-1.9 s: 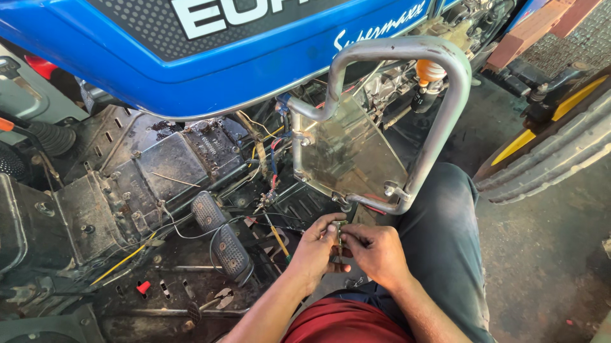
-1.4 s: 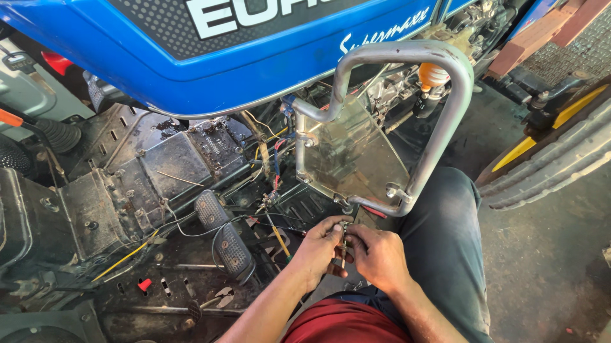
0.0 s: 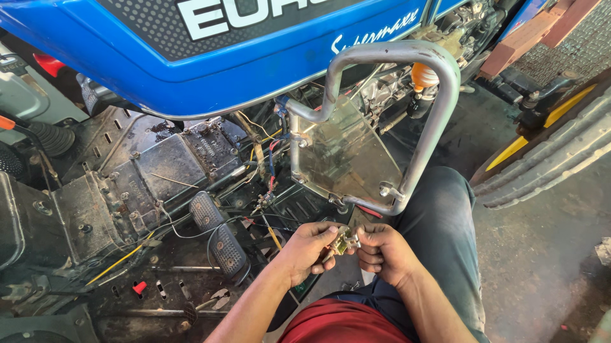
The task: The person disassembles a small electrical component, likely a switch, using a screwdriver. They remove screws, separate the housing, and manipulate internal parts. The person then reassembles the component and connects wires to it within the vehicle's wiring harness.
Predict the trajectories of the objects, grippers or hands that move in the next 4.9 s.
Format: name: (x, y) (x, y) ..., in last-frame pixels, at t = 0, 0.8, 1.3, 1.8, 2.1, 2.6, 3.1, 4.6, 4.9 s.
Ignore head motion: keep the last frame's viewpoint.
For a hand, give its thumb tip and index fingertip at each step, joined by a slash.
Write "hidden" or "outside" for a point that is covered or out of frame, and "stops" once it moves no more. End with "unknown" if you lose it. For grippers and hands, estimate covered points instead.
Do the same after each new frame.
small notched metal plate: (354, 242) (346, 232) (349, 233) (352, 233) (354, 234) (354, 232) (348, 225) stops
left hand: (334, 226)/(348, 232) (333, 225)/(346, 225) (334, 227)/(344, 226) (336, 223)/(348, 222) (336, 223)/(350, 229) (338, 224)/(355, 231) (335, 221)/(348, 222) (329, 217)/(344, 217) (329, 219)/(344, 217)
right hand: (360, 227)/(355, 245) (350, 235)/(349, 237) (345, 231)/(341, 233) (350, 229)/(348, 241) (361, 222)/(367, 238) (363, 221)/(364, 237) (351, 238)/(355, 223) (347, 234)/(345, 219) (346, 237)/(351, 220)

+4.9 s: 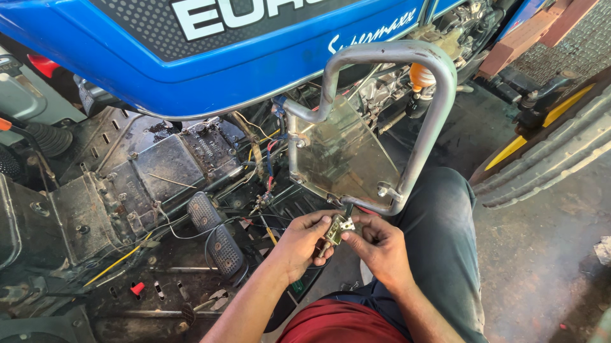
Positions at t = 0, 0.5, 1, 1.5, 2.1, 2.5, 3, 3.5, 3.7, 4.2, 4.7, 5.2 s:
small notched metal plate: (347, 225) (352, 241) (363, 227) (350, 224) (351, 223) (368, 218) (357, 220) (343, 223) (344, 226) (344, 227) (349, 227) (344, 227)
left hand: (328, 217)/(343, 216) (332, 229)/(347, 224) (332, 220)/(349, 214) (329, 217)/(346, 209) (327, 216)/(343, 208) (326, 215)/(342, 206) (328, 217)/(343, 208) (329, 221)/(340, 211) (331, 220)/(342, 211) (331, 219)/(344, 215) (335, 225)/(346, 216) (330, 221)/(345, 212)
right hand: (345, 235)/(349, 218) (351, 242)/(356, 231) (370, 233)/(367, 224) (354, 238)/(355, 232) (352, 238)/(351, 231) (371, 227)/(377, 222) (360, 231)/(365, 225) (346, 239)/(346, 234) (350, 238)/(349, 231) (357, 240)/(353, 235) (351, 240)/(351, 232) (361, 242)/(354, 235)

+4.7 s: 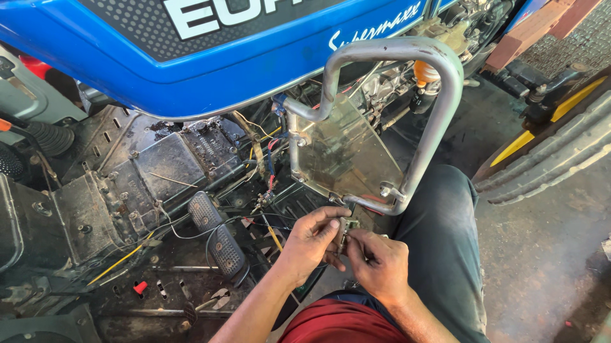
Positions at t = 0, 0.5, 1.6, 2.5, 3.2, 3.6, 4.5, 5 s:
metal switch housing with shaft: (347, 231) (343, 228) (349, 226) (341, 219) (340, 213) (345, 215) (357, 239) (357, 244)
small notched metal plate: (349, 226) (344, 226) (348, 224) (338, 214) (335, 204) (341, 207) (374, 235) (370, 239)
left hand: (336, 224)/(347, 215) (330, 220)/(346, 211) (331, 219)/(348, 209) (323, 213)/(336, 200) (330, 214)/(335, 193) (336, 216)/(344, 195) (352, 233)/(369, 223) (357, 235)/(361, 235)
right hand: (352, 240)/(352, 231) (362, 242)/(355, 235) (346, 245)/(357, 251) (353, 243)/(367, 256) (359, 241)/(366, 262) (375, 237)/(373, 240) (389, 234)/(378, 231) (383, 237)/(378, 237)

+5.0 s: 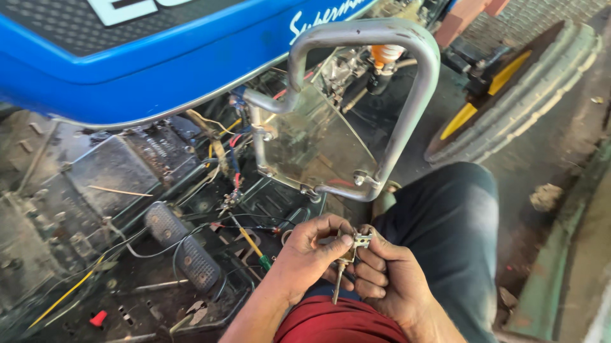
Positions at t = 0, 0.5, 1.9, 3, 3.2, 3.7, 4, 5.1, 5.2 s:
metal switch housing with shaft: (349, 248) (345, 238) (396, 260) (393, 257) (391, 259) (384, 256) (386, 257) (390, 259) (392, 259)
small notched metal plate: (362, 240) (346, 224) (335, 215) (393, 242) (386, 235) (358, 237) (372, 246) (399, 259) (400, 260)
left hand: (348, 238)/(352, 237) (336, 226)/(341, 224) (322, 213)/(332, 207) (395, 258)/(398, 246) (386, 246)/(388, 239) (347, 233)/(356, 236) (369, 251)/(376, 235) (392, 264)/(401, 251) (392, 263)/(401, 250)
right hand: (374, 235)/(369, 236) (373, 260)/(362, 276) (426, 284)/(414, 281) (416, 268)/(409, 268) (415, 269)/(410, 265) (406, 268)/(403, 262) (408, 269)/(404, 262) (411, 267)/(404, 263) (414, 268)/(406, 264)

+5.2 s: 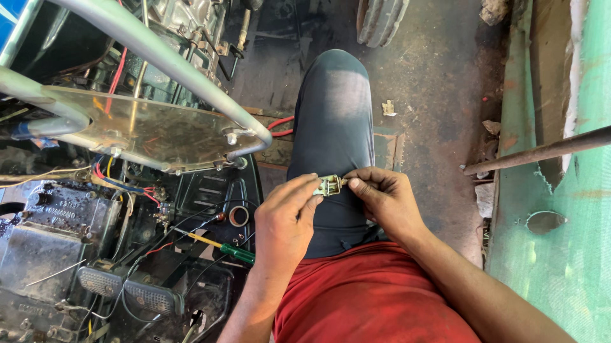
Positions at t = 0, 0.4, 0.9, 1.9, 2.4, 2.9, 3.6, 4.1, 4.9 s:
metal switch housing with shaft: (328, 186) (328, 185) (325, 184) (319, 186) (318, 184) (314, 181) stops
small notched metal plate: (323, 188) (319, 184) (319, 181) (313, 187) (312, 185) (309, 179) hidden hidden hidden
left hand: (319, 196)/(317, 178) (321, 199)/(326, 176) (320, 193)/(320, 181) (320, 198)/(315, 188) (317, 196)/(313, 192) (311, 189)/(306, 188) (313, 191)/(307, 195) (310, 186)/(305, 184) (309, 189)/(308, 188)
right hand: (352, 181)/(345, 181) (352, 179)/(350, 180) (354, 176)/(351, 178) (345, 181)/(344, 182) (344, 184)/(349, 183) (341, 185)/(346, 186) (334, 194)/(340, 195) stops

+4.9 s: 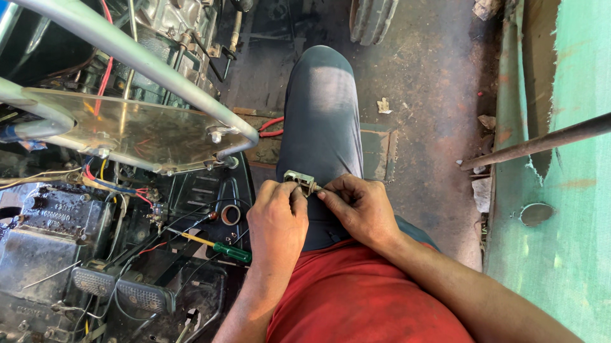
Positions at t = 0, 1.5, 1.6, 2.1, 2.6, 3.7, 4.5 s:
metal switch housing with shaft: (299, 182) (315, 198) (320, 201) (331, 228) (325, 241) (315, 240) (319, 238)
left hand: (298, 189)/(297, 187) (309, 195)/(313, 186) (314, 198)/(318, 187) (347, 259)/(326, 200) (332, 263)/(303, 216) (325, 265)/(302, 225) (328, 264)/(302, 217)
right hand: (323, 194)/(329, 192) (342, 189)/(337, 190) (349, 192)/(344, 193) (373, 205)/(359, 208) (361, 199)/(345, 212) (395, 210)/(382, 211) (385, 210)/(373, 210)

